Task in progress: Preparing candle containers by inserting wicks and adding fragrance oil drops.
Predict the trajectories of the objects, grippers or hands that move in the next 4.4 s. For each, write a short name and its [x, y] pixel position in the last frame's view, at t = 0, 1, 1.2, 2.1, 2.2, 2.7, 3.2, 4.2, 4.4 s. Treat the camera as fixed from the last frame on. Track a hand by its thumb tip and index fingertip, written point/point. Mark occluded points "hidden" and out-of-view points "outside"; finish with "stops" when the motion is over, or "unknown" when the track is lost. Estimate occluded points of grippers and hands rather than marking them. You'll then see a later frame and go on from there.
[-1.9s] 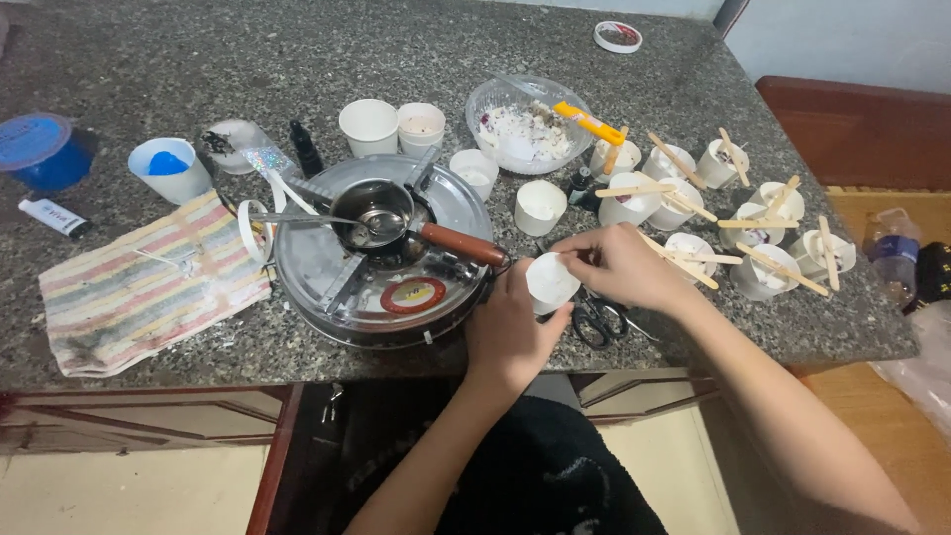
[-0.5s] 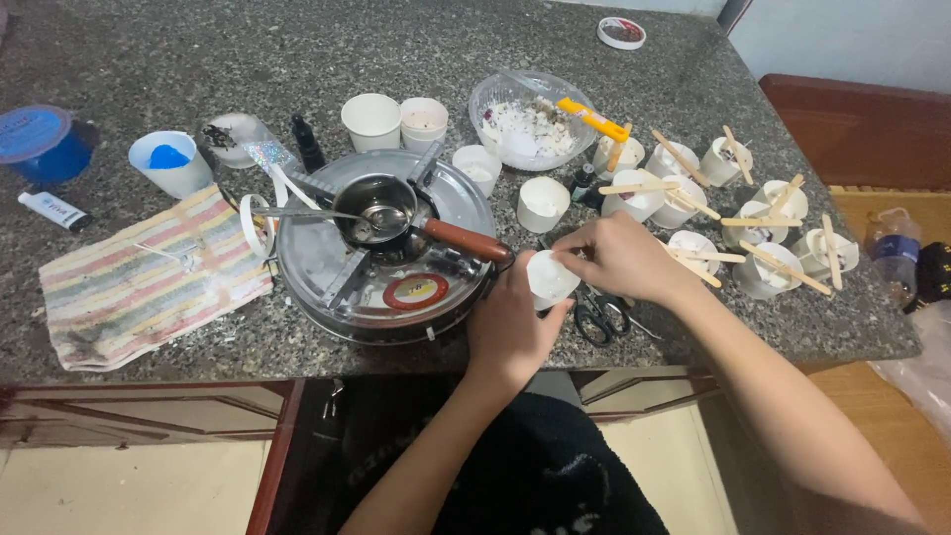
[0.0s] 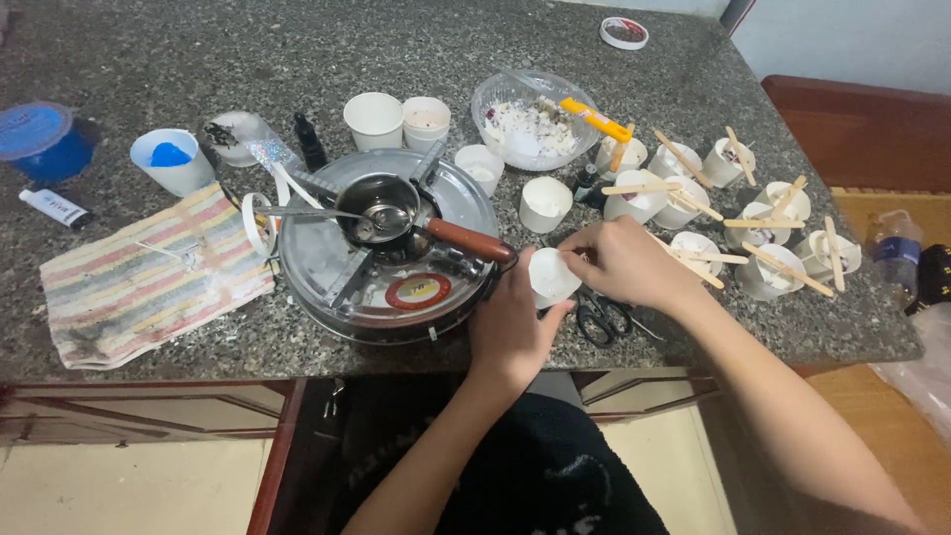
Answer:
right hand: [568, 255]/[565, 258] [563, 263]/[557, 263] [561, 261]/[555, 257] [563, 255]/[551, 251] [564, 254]/[550, 250] stops

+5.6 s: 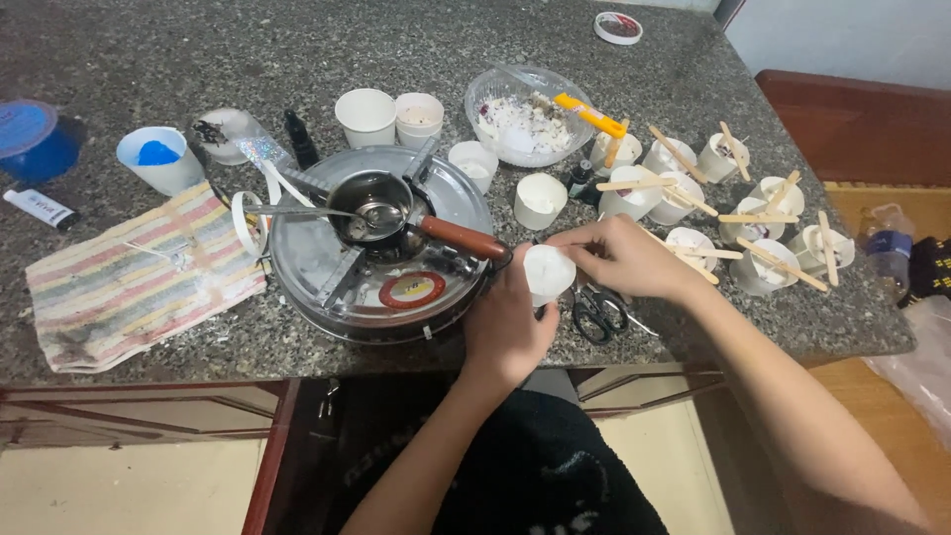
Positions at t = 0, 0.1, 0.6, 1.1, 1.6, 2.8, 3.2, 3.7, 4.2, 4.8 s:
right hand: [563, 249]/[544, 246] [565, 249]/[547, 244] [556, 251]/[547, 246] [567, 262]/[552, 253] [557, 256]/[545, 250] [555, 255]/[547, 252] [558, 254]/[547, 251] [556, 260]/[554, 263] stops

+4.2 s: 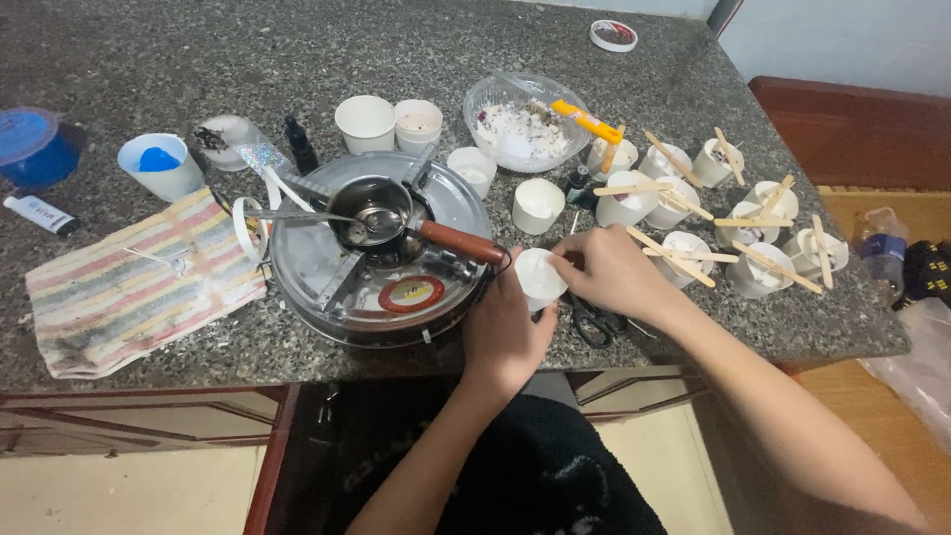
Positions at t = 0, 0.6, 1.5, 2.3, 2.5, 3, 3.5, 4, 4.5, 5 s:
right hand: [555, 261]/[552, 265] [555, 261]/[548, 263] [548, 258]/[537, 254] stops

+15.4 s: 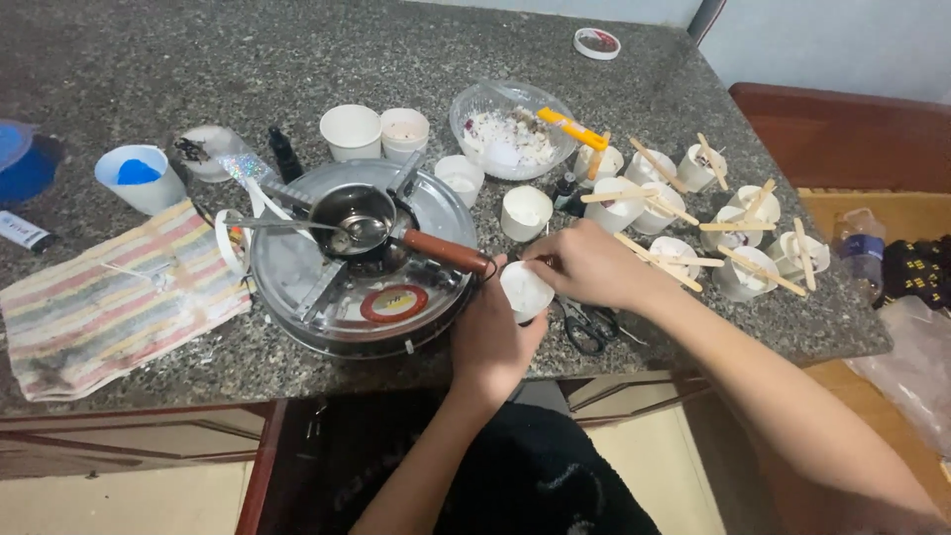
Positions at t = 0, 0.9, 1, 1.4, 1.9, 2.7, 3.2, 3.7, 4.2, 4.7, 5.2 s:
left hand: [543, 309]/[502, 260] [538, 312]/[504, 261] [538, 312]/[504, 261] [543, 310]/[497, 255] [547, 310]/[493, 250] [559, 359]/[510, 302] outside [53, 294]/[35, 267] [43, 282]/[50, 272] [55, 281]/[69, 283] [24, 304]/[10, 332]
right hand: [528, 266]/[526, 267] [528, 269]/[520, 266] [529, 270]/[521, 265] [536, 273]/[530, 271] [542, 265]/[524, 266] [546, 241]/[546, 228] [15, 385]/outside [28, 277]/[17, 282] [7, 278]/outside [36, 287]/[11, 276] outside

